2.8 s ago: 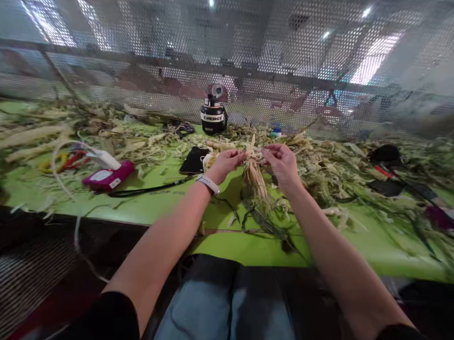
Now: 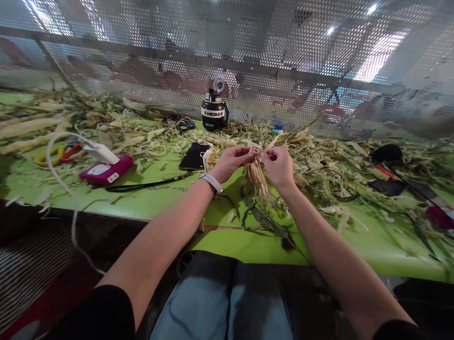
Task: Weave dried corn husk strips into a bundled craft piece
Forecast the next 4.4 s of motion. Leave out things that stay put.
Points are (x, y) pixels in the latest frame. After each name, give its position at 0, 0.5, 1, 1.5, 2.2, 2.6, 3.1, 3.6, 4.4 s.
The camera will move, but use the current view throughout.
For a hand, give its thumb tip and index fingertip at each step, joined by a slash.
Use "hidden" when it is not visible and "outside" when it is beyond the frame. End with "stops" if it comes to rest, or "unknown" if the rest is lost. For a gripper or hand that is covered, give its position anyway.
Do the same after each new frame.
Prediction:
right hand: (262, 152)/(262, 156) (264, 152)/(265, 157) (258, 154)/(258, 159) (261, 153)/(261, 158) (264, 152)/(266, 157) (265, 153)/(266, 158) (260, 153)/(260, 157) (260, 151)/(264, 151) (288, 137)/(284, 138)

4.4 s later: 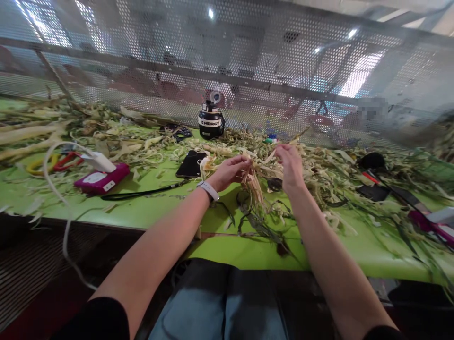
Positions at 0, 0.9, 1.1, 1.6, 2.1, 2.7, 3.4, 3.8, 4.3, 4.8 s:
left hand: (254, 163)/(250, 166) (259, 170)/(256, 175) (261, 179)/(257, 183) (265, 178)/(255, 185) (257, 165)/(251, 171) (252, 158)/(248, 165) (248, 155)/(243, 160) (249, 157)/(248, 158) (250, 158)/(252, 161) (245, 153)/(246, 155)
right hand: (280, 147)/(277, 147) (253, 162)/(252, 164) (256, 157)/(256, 163) stops

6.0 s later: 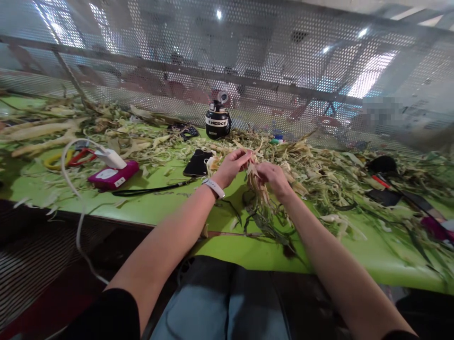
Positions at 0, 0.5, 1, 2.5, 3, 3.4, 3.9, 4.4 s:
left hand: (254, 155)/(253, 159) (265, 166)/(259, 169) (267, 174)/(266, 177) (261, 163)/(261, 171) (257, 156)/(262, 166) (257, 155)/(260, 160) (255, 159)/(254, 162) (256, 154)/(257, 155)
right hand: (257, 163)/(258, 175) (263, 159)/(265, 172) (261, 160)/(257, 164) unknown

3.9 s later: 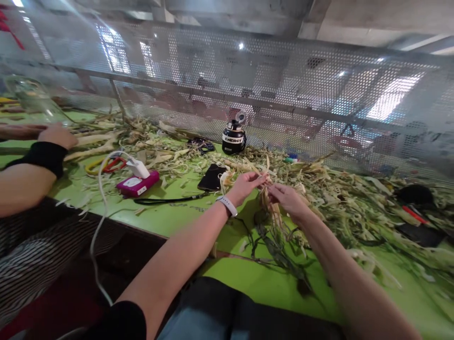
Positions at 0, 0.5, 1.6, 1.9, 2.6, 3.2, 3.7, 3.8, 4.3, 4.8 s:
dried corn husk bundle: (270, 196) (270, 199) (269, 198) (271, 200) (271, 202) stops
left hand: (269, 179)/(267, 182) (270, 175)/(271, 175) (270, 176)/(271, 176) (278, 182)/(275, 182) (274, 183)/(273, 185) (279, 192)/(273, 196) (279, 197)/(274, 199) (280, 199)/(275, 199) (279, 199)/(275, 200) (278, 191)/(272, 194)
right hand: (264, 187)/(269, 195) (262, 187)/(262, 190) (262, 189)/(266, 200) (278, 179)/(280, 194) (285, 179)/(283, 198) (282, 182)/(284, 196) (282, 181)/(282, 193) (278, 182)/(277, 189) (274, 185)/(274, 193) (282, 178)/(280, 189)

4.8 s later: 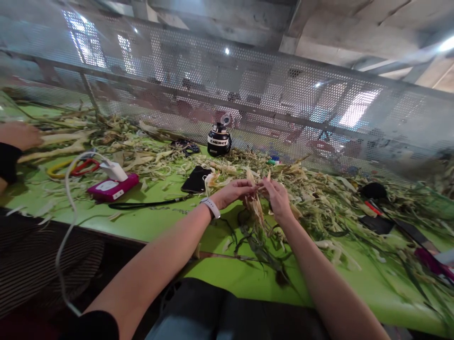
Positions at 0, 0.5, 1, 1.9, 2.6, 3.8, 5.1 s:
left hand: (259, 190)/(254, 193) (260, 193)/(257, 197) (256, 182)/(250, 186) (252, 178)/(249, 180) (248, 174)/(248, 175) (249, 174)/(249, 178) (246, 173)/(250, 174)
right hand: (263, 178)/(261, 189) (263, 179)/(262, 190) (252, 188)/(257, 195) (249, 185)/(253, 194) (247, 185)/(247, 192) (254, 178)/(251, 198) (253, 184)/(250, 192)

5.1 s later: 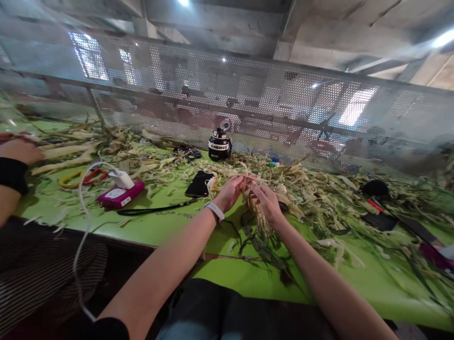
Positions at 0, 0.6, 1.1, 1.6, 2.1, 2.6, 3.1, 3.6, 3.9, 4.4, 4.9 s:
left hand: (247, 176)/(251, 176) (251, 181)/(250, 181) (248, 181)/(246, 181) (249, 186)/(250, 187) (253, 188)/(255, 188) (257, 191)/(257, 187) (252, 185)/(247, 181) (249, 185)/(248, 183) (255, 192)/(253, 193) (259, 193)/(255, 189) (252, 187)/(249, 182)
right hand: (254, 186)/(251, 194) (246, 195)/(249, 203) (247, 195)/(249, 202) (255, 188)/(254, 191) (258, 187)/(258, 191) (259, 186)/(259, 190) (254, 188)/(255, 189) (251, 193)/(250, 197) (257, 187)/(257, 189) (259, 185)/(261, 189) (254, 190)/(258, 193)

